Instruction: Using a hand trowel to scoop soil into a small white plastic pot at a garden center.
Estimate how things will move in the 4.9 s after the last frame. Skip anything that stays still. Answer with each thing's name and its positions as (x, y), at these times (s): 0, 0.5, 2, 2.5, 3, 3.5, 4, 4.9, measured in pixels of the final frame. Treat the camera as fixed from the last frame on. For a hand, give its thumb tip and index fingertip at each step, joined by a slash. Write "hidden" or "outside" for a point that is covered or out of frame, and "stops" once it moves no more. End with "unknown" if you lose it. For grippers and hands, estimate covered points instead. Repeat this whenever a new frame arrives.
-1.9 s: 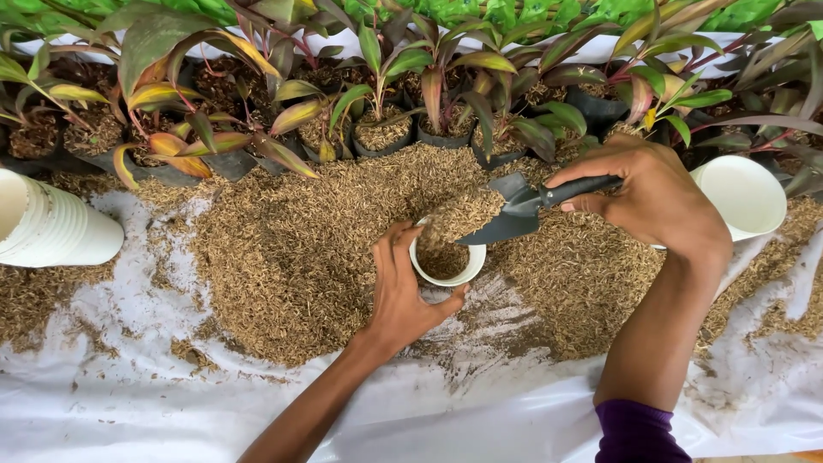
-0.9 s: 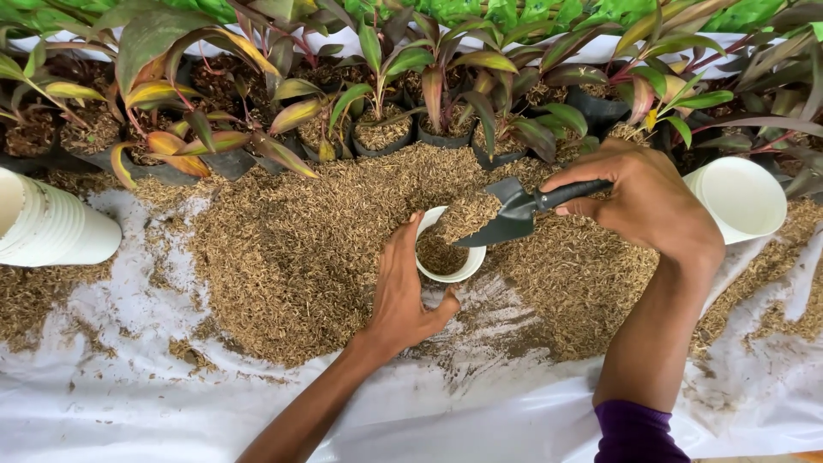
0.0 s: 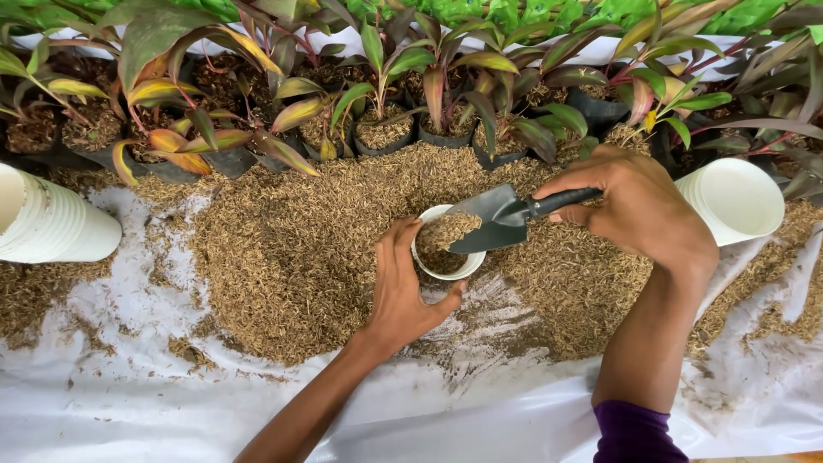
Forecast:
dark hand trowel: (517, 213) (505, 218) (455, 216) (458, 210) (461, 213) (465, 211) (473, 202) (472, 206)
right hand: (562, 222)/(534, 194) (536, 227)/(517, 204) (448, 223)/(454, 203) (450, 211)/(457, 179) (453, 212)/(462, 187) (454, 205)/(462, 182) (458, 202)/(466, 177) (463, 197)/(475, 183)

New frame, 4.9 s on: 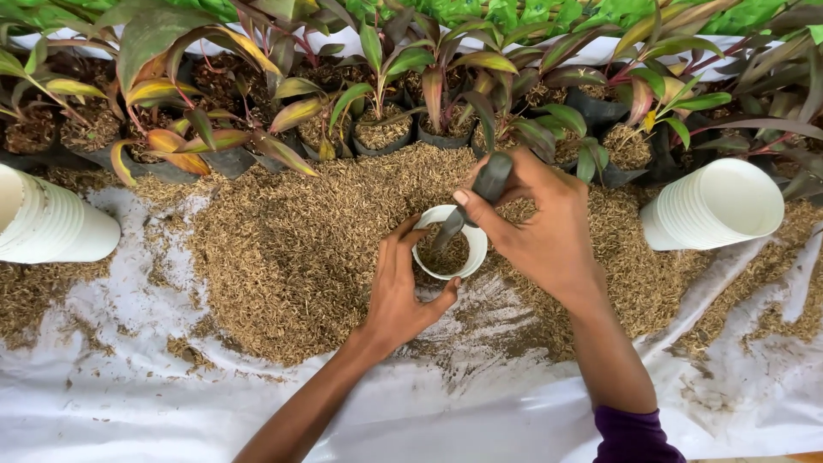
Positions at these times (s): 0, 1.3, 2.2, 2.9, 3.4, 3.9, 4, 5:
dark hand trowel: (471, 205) (452, 210) (449, 219) (458, 213) (454, 221) (455, 219) (461, 214) (467, 220)
right hand: (462, 196)/(474, 182) (445, 211)/(451, 193) (441, 222)/(447, 209) (448, 214)/(456, 200) (445, 226)/(448, 215) (450, 224)/(453, 213) (452, 213)/(459, 200) (458, 214)/(467, 207)

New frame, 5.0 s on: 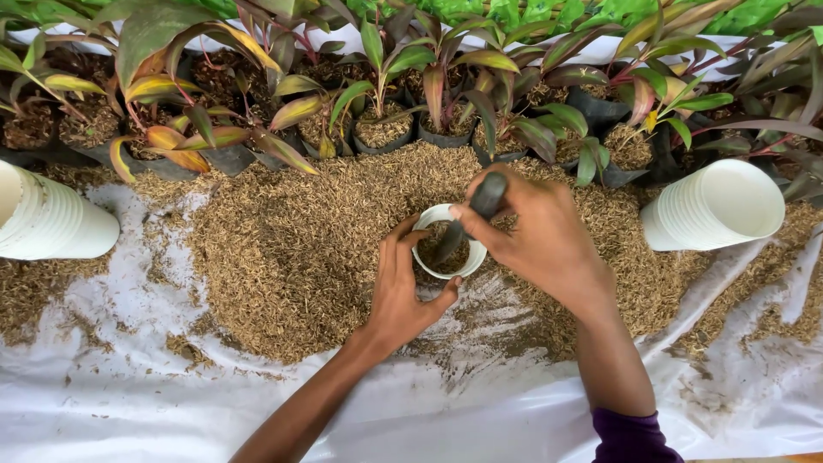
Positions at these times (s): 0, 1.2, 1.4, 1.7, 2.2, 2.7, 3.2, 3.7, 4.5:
right hand: (459, 213)/(468, 206) (465, 194)/(475, 184) (459, 225)/(461, 213) (456, 228)/(454, 218) (445, 225)/(452, 221) (448, 233)/(447, 220) (460, 207)/(462, 185) (460, 206)/(464, 177) (455, 211)/(471, 167)

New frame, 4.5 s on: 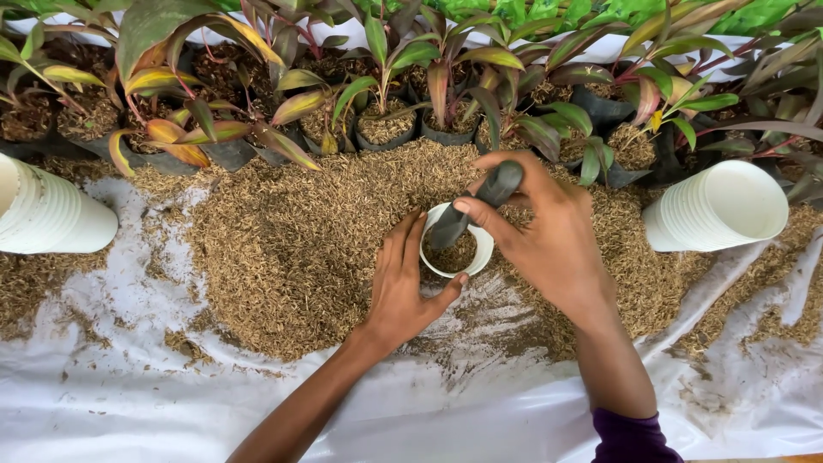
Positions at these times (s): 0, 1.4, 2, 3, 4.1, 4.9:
dark hand trowel: (473, 207) (462, 214) (453, 214) (465, 212) (484, 206) (486, 205)
right hand: (461, 209)/(478, 164) (455, 210)/(463, 197) (442, 214)/(448, 201) (453, 205)/(463, 203) (473, 191)/(485, 187) (477, 189)/(488, 181)

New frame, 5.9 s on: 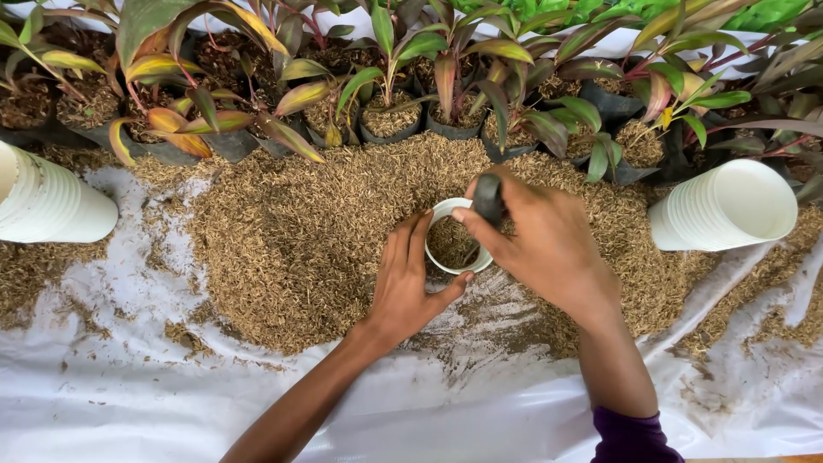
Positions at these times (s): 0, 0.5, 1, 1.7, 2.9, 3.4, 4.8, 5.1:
right hand: (462, 211)/(477, 205) (457, 209)/(470, 193) (453, 209)/(470, 195) (461, 205)/(476, 183) (462, 200)/(471, 182) (468, 199)/(484, 201) (456, 206)/(471, 210) (466, 196)/(475, 191)

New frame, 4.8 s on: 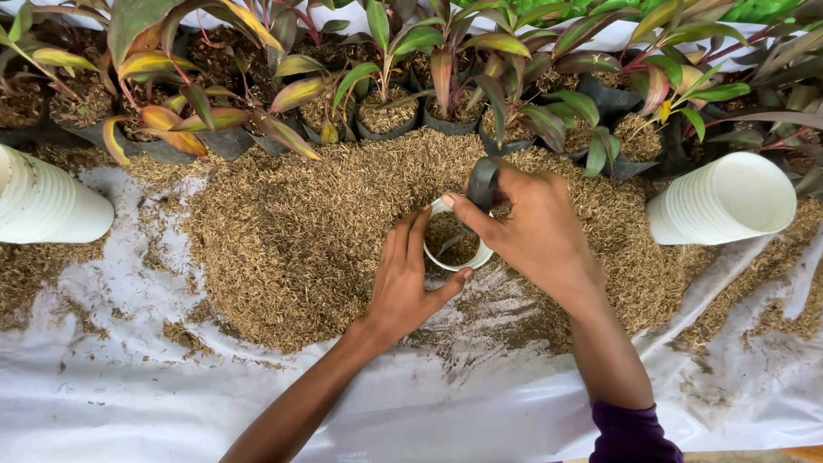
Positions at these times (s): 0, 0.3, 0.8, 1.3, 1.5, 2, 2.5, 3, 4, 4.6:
left hand: (468, 272)/(427, 209) (469, 273)/(426, 211) (461, 266)/(425, 206) (422, 247)/(422, 233) (420, 244)/(421, 240) (421, 259)/(426, 245) (421, 256)/(421, 240) (421, 252)/(422, 240) (419, 255)/(413, 229) (428, 264)/(429, 241)
right hand: (454, 201)/(468, 206) (463, 191)/(472, 186) (457, 198)/(468, 203) (452, 202)/(466, 201) (455, 197)/(468, 189) (459, 193)/(471, 186) (455, 197)/(468, 192) (455, 197)/(469, 189) (451, 199)/(461, 189) (443, 212)/(461, 207)

